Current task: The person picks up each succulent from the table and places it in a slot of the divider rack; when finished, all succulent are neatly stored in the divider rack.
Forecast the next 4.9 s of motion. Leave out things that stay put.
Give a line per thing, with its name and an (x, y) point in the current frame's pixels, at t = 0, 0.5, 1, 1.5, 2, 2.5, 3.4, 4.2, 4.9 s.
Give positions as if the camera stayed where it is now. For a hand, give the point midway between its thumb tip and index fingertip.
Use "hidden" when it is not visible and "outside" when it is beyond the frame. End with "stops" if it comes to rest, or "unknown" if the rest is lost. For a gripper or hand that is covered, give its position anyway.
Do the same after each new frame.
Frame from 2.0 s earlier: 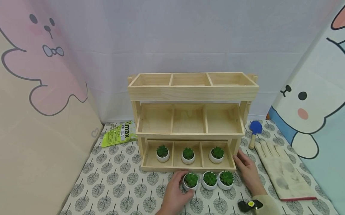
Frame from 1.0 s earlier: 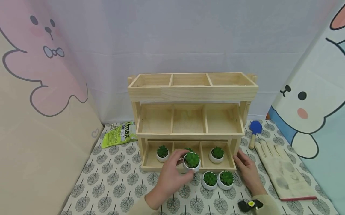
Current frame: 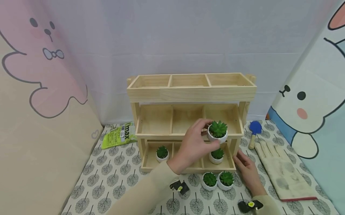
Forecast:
succulent in white pot: (218, 132) (226, 123) (228, 121) (229, 121) (228, 121) stops
left hand: (216, 133) (224, 124) (228, 122) (230, 120) (228, 121) (227, 120) (219, 133) (215, 157) (210, 170)

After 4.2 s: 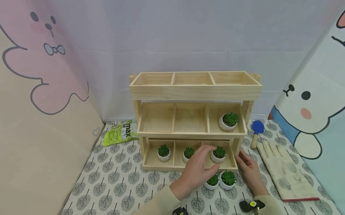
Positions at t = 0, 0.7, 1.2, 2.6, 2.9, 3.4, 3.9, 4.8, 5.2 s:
succulent in white pot: (212, 181) (212, 181) (212, 181) (211, 180) (211, 180) (211, 181) (209, 182) (203, 172) (199, 161)
left hand: (217, 157) (212, 169) (210, 174) (212, 180) (213, 180) (212, 181) (209, 181) (203, 172) (199, 161)

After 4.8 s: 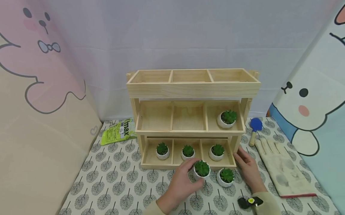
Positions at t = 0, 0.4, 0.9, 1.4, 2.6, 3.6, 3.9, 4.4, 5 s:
succulent in white pot: (202, 170) (197, 159) (191, 140) (191, 124) (191, 113) (191, 120) (190, 123) stops
left hand: (202, 170) (197, 159) (192, 140) (191, 124) (191, 114) (193, 115) (193, 118) (191, 125) (193, 142)

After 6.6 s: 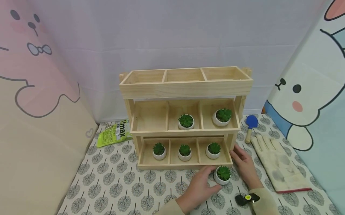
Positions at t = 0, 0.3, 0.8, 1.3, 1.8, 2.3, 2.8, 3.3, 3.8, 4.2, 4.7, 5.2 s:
succulent in white pot: (223, 175) (224, 176) (229, 181) (230, 184) (229, 186) (224, 184) (217, 180) (210, 174) (202, 168) (195, 164) (182, 154) (166, 139)
left hand: (219, 176) (222, 176) (229, 182) (231, 183) (229, 185) (223, 182) (216, 179) (209, 173) (201, 168) (194, 164) (181, 154) (165, 138)

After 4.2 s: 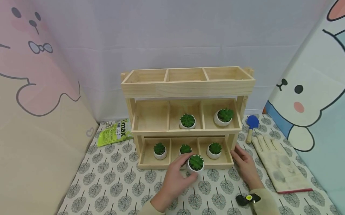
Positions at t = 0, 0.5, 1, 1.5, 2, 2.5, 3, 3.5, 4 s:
succulent in white pot: (196, 164) (183, 154) (167, 139) (153, 119) (151, 114) (152, 115) (152, 115) (151, 116) (150, 117)
left hand: (195, 164) (182, 153) (166, 138) (153, 118) (150, 114) stops

